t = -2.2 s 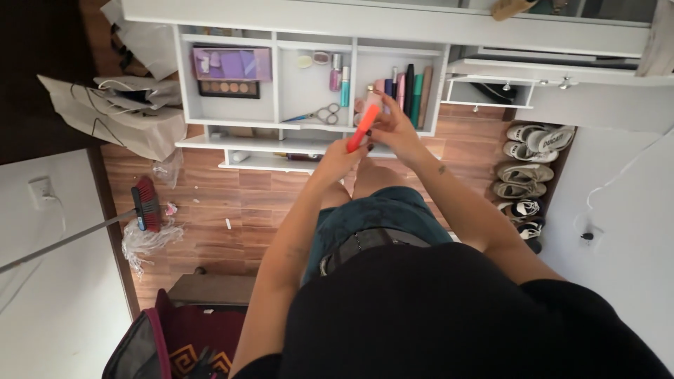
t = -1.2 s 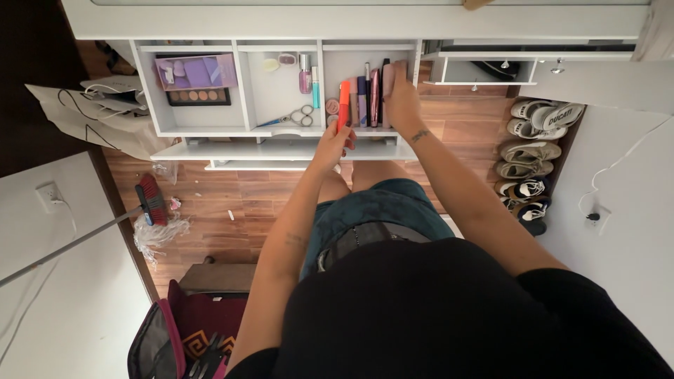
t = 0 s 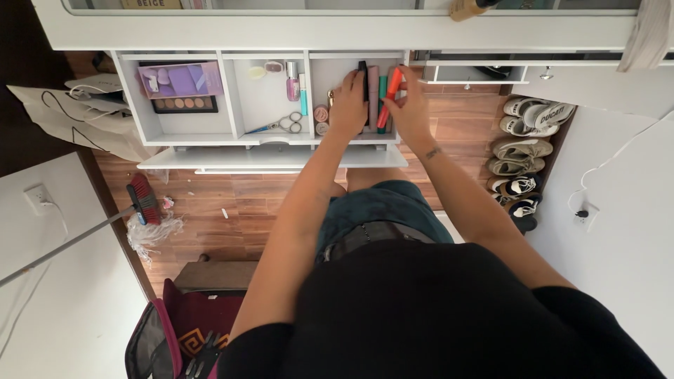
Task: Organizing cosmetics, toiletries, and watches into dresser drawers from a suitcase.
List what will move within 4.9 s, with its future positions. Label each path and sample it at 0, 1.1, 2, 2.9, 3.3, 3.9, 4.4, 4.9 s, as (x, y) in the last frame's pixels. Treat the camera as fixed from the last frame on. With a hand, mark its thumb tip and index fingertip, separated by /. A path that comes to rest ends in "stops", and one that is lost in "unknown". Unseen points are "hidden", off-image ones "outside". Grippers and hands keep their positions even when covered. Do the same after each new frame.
orange mascara tube: (390, 97) (372, 94) stops
metallic pink mascara tube: hidden (367, 102) (358, 97) (358, 99) (358, 99) (359, 98) (358, 96) (366, 71)
thin black eyeliner pencil: hidden hidden (302, 108) (269, 90) (242, 82) (240, 80) (242, 95) (242, 95)
left hand: (361, 105)/(361, 73) (358, 84)/(354, 65) (289, 84)/(285, 67) (278, 100)/(268, 86) (249, 95)/(242, 85) (263, 103)/(256, 80) (322, 115)/(327, 110) (345, 100)/(348, 80)
right hand: (386, 105)/(401, 67) (375, 124)/(373, 104) (361, 125)/(353, 105) (359, 134)/(355, 113) (360, 135)/(356, 116) (362, 133)/(358, 115) (356, 113)/(363, 88) (368, 87)/(374, 67)

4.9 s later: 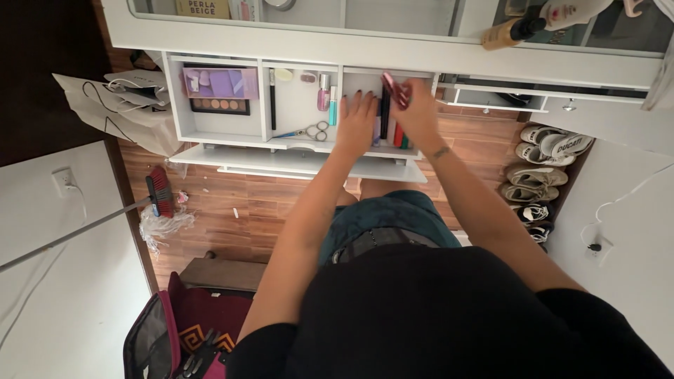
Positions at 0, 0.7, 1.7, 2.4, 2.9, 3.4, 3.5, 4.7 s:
orange mascara tube: (398, 135) hidden (411, 92) (305, 116) (325, 143) (352, 154) (356, 153) (374, 122)
pale pink mascara tube: (398, 101) (398, 101) (393, 105) (303, 136) (313, 143) (342, 141) (344, 140) (336, 145)
metallic pink mascara tube: (394, 89) (405, 111) (403, 107) (316, 128) (330, 136) (357, 136) (360, 132) (362, 108)
black mascara tube: (384, 111) (387, 114) (389, 117) (332, 159) (336, 172) (329, 131) (331, 131) (357, 149)
left hand: (370, 115)/(376, 96) (377, 120)/(382, 88) (402, 122)/(386, 92) (304, 121)/(308, 104) (320, 131)/(319, 115) (353, 132)/(344, 115) (354, 132)/(344, 116) (346, 135)/(343, 120)
right hand: (394, 105)/(402, 86) (398, 128)/(412, 109) (388, 124)/(404, 97) (370, 139)/(355, 119) (386, 133)/(379, 116) (365, 151)/(363, 122) (364, 147)/(368, 116) (372, 129)/(383, 113)

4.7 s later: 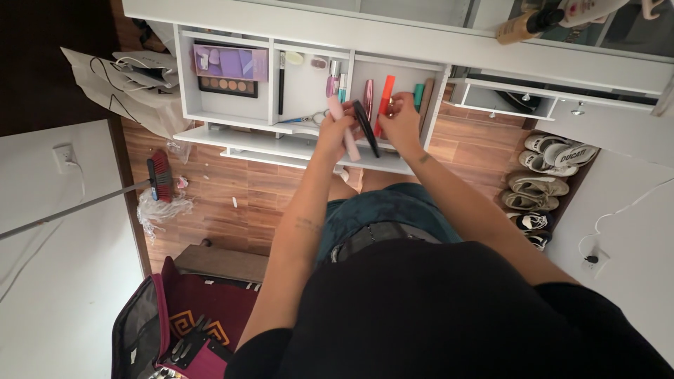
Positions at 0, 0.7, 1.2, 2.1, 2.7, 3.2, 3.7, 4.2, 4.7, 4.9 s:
pale pink mascara tube: (343, 127) (342, 129) (356, 125) (388, 101) (390, 92) (388, 98) (385, 99) (359, 115) (313, 131) (320, 121)
black mascara tube: (365, 128) (358, 134) (385, 121) (441, 108) (403, 96) (398, 94) (401, 91) (408, 96) (382, 105) (382, 105)
lavender tube with navy cap: (415, 100) (415, 100) (415, 100) (415, 100) (415, 100) (415, 100) (398, 100) (382, 99) (303, 134) (291, 119)
peach concealer tube: (403, 105) (403, 105) (403, 105) (403, 105) (403, 105) (393, 107) (384, 110) (374, 113) (309, 138) (305, 125)
left hand: (354, 119)/(351, 103) (358, 120)/(352, 112) (372, 121)/(368, 103) (389, 113)/(385, 98) (392, 106)/(387, 88) (390, 111)/(386, 93) (391, 121)/(386, 104) (380, 120)/(375, 111) (332, 126)/(332, 105) (340, 125)/(336, 104)
right hand: (381, 115)/(392, 99) (396, 127)/(399, 117) (384, 131)/(395, 110) (431, 117)/(440, 102) (403, 108)/(402, 88) (404, 104)/(407, 94) (403, 111)/(405, 109) (398, 95)/(403, 86) (379, 119)/(390, 97) (332, 137)/(336, 120)

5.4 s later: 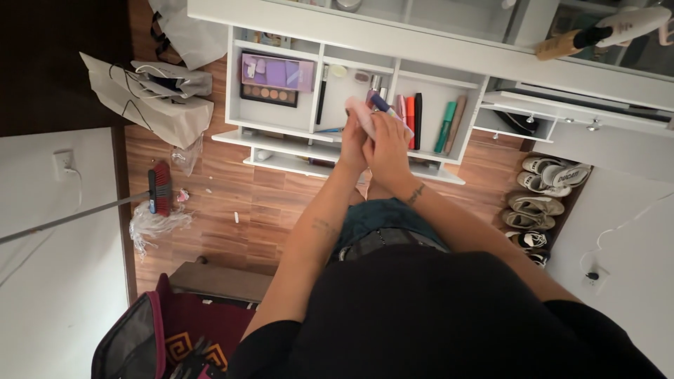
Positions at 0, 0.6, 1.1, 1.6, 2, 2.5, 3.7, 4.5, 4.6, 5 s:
pale pink mascara tube: (361, 115) (429, 112) stops
thin black eyeliner pencil: (321, 96) (321, 96) (321, 96) (337, 100) (439, 109) (453, 100) (453, 100) (453, 100) (453, 100) hidden
lavender tube with navy cap: (388, 112) (346, 116) (291, 133) (293, 126) (344, 112) (356, 111) (372, 119) (335, 123) (332, 124) (330, 115)
peach concealer tube: (355, 117) (326, 116) (275, 140) (275, 140) (322, 123) (334, 122) (348, 125) (314, 132) stops
lip gloss with gold cap: hidden (345, 134) (296, 148) (298, 142) (343, 130) (355, 128) (368, 131) (335, 138) stops
left hand: (345, 109)/(374, 101) (345, 104)/(336, 102) (290, 123)/(283, 123) (288, 128)/(285, 113) (333, 114)/(338, 95) (347, 112)/(351, 94) (362, 117)/(371, 97) (328, 122)/(327, 107) (325, 123)/(325, 109) (326, 121)/(321, 108)
right hand: (369, 139)/(371, 116) (419, 136)/(438, 112) (323, 106)/(330, 88) (337, 106)/(342, 94) (435, 121)/(441, 112) (405, 128)/(415, 116) (425, 127)/(435, 118) (402, 132)/(401, 117) (404, 131)/(404, 116) (340, 130)/(335, 113)

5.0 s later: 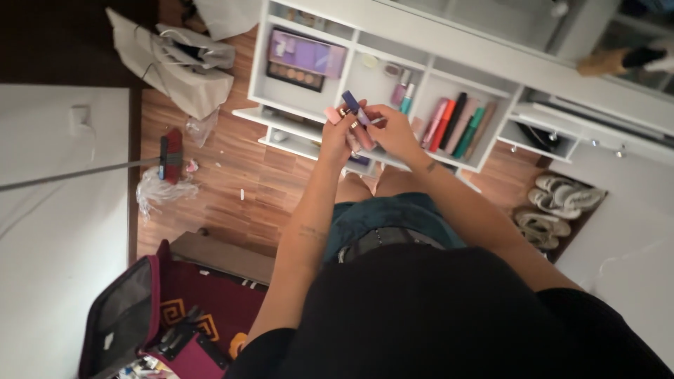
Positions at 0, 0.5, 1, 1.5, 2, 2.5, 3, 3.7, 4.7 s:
lavender tube with navy cap: (357, 109) (286, 97) (285, 100) stops
peach concealer tube: (338, 122) (260, 138) (279, 105) (277, 89) (283, 93) stops
lip gloss with gold cap: (358, 131) (272, 129) (281, 105) (270, 121) (340, 103) (356, 87) (414, 90) (402, 91) (402, 91)
wide white divided drawer: (377, 92) (377, 92) (377, 92) (377, 92) (377, 92) (377, 92) (377, 92) (377, 92) (399, 57)
left hand: (353, 116)/(350, 102) (252, 120)/(247, 110) (261, 88)/(255, 83) (253, 113)/(243, 107) (337, 106)/(328, 78) (337, 114)/(335, 93) (395, 104)/(404, 91) (386, 107)/(392, 86) (406, 87)/(413, 63)
right hand: (365, 126)/(364, 109) (296, 101)/(292, 97) (278, 109)/(271, 93) (282, 94)/(274, 93) (333, 120)/(342, 95) (350, 97)/(360, 87) (404, 102)/(422, 91) (392, 120)/(399, 106) (419, 83)/(423, 59)

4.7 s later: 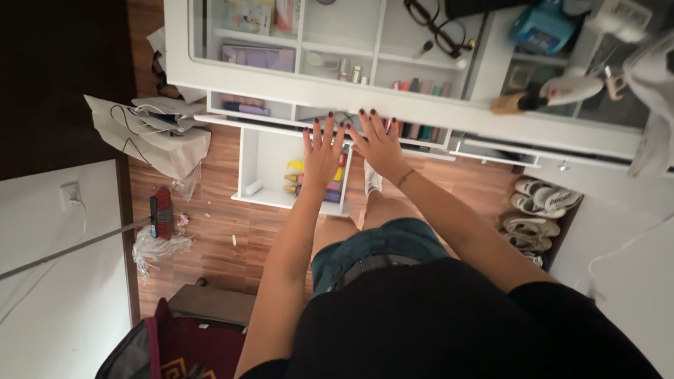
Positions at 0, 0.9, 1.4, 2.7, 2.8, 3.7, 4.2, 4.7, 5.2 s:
wide white divided drawer: (330, 121) (322, 52) hidden hidden hidden hidden hidden hidden hidden
left hand: (343, 144)/(342, 125) (322, 139)/(313, 118) (269, 368)/outside outside outside outside outside outside outside
right hand: (351, 141)/(346, 124) (323, 133)/(306, 119) (270, 369)/outside outside outside outside outside outside outside

